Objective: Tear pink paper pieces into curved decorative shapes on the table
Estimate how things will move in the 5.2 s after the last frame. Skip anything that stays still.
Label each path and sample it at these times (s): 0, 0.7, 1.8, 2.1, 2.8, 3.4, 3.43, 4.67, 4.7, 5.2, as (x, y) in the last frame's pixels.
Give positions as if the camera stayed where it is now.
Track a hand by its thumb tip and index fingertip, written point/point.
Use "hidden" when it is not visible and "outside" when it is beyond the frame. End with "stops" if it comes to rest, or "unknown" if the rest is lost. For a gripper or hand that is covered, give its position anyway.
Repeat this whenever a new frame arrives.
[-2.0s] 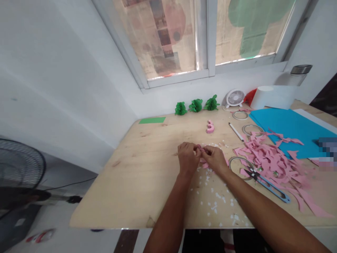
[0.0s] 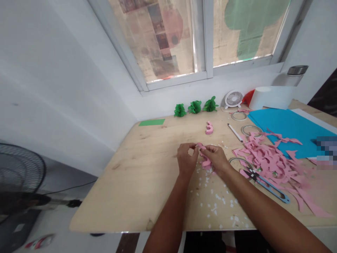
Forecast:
left hand: (196, 149)/(197, 147) (195, 148)/(197, 148) (196, 148)/(197, 146) (196, 148)/(196, 147) (199, 149)/(201, 148) (200, 146)/(200, 148) (200, 146)/(200, 148) (200, 149)/(201, 147) (200, 149)/(201, 148) (201, 151)/(204, 149)
right hand: (200, 149)/(201, 153) (200, 150)/(200, 152) (199, 151)/(200, 151) (198, 151)/(199, 151) (198, 152)/(199, 152) (198, 151)/(199, 155) (198, 150)/(199, 155) (201, 147)/(199, 144) (202, 147)/(199, 145) (203, 146)/(203, 145)

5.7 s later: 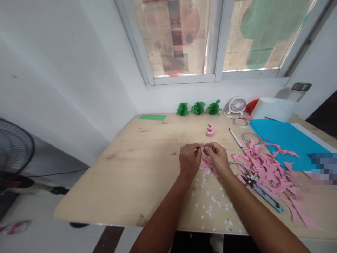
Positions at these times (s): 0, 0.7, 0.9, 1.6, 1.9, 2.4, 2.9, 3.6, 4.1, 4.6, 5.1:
left hand: (199, 150)/(201, 147) (200, 151)/(202, 148) (199, 151)/(201, 148) (199, 151)/(201, 149) (200, 152)/(202, 150) (202, 152)/(204, 152) (204, 152)/(204, 150) stops

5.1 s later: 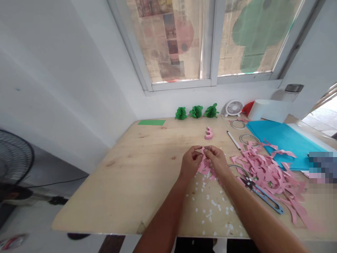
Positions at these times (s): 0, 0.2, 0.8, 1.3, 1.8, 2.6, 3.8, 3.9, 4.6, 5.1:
left hand: (204, 157)/(202, 149) (202, 157)/(203, 147) (200, 156)/(203, 146) (201, 156)/(201, 145) (200, 157)/(202, 154) (201, 157)/(201, 157) (201, 159)/(201, 153) stops

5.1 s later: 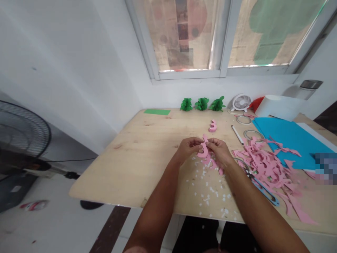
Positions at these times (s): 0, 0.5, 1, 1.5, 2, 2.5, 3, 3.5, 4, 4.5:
curved pink paper cutout: (204, 148) (201, 155) (202, 157) (202, 157) (208, 144) (209, 141) (207, 142) (209, 143) (209, 144) (207, 146)
left hand: (203, 147)/(203, 142) (197, 144)/(200, 141) (197, 145)/(198, 143) (197, 144)/(197, 143) (200, 141)/(201, 143) (206, 150)/(205, 147) (203, 151)/(202, 147) (206, 152)/(204, 145) (205, 156)/(202, 145) (205, 155)/(203, 149)
right hand: (205, 143)/(207, 144) (202, 152)/(201, 149) (201, 154)/(200, 151) (202, 153)/(201, 152) (209, 140)/(209, 141) (212, 139)/(210, 140) (211, 140)/(208, 141) (214, 140)/(211, 142) (213, 141)/(209, 143) (210, 142)/(207, 144)

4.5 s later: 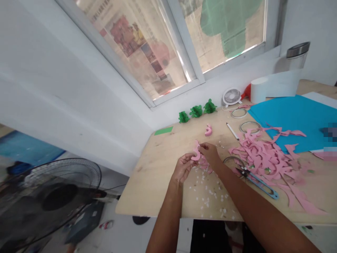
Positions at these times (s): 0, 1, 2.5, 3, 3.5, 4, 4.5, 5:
curved pink paper cutout: (197, 153) (194, 154) (192, 153) (192, 154) (192, 154) (193, 155) (191, 158) (191, 159)
left hand: (194, 162)/(194, 156) (196, 162)/(193, 158) (193, 163)/(192, 159) (192, 163)/(191, 159) (192, 162)/(191, 159) (191, 163)/(190, 158) (190, 153)/(192, 151) (191, 152)/(193, 153)
right hand: (199, 148)/(198, 150) (195, 150)/(197, 151) (192, 150)/(195, 149) (192, 151)/(194, 150) (191, 151)/(194, 150) (191, 151)/(194, 151) (189, 154)/(192, 155) (190, 154)/(193, 155)

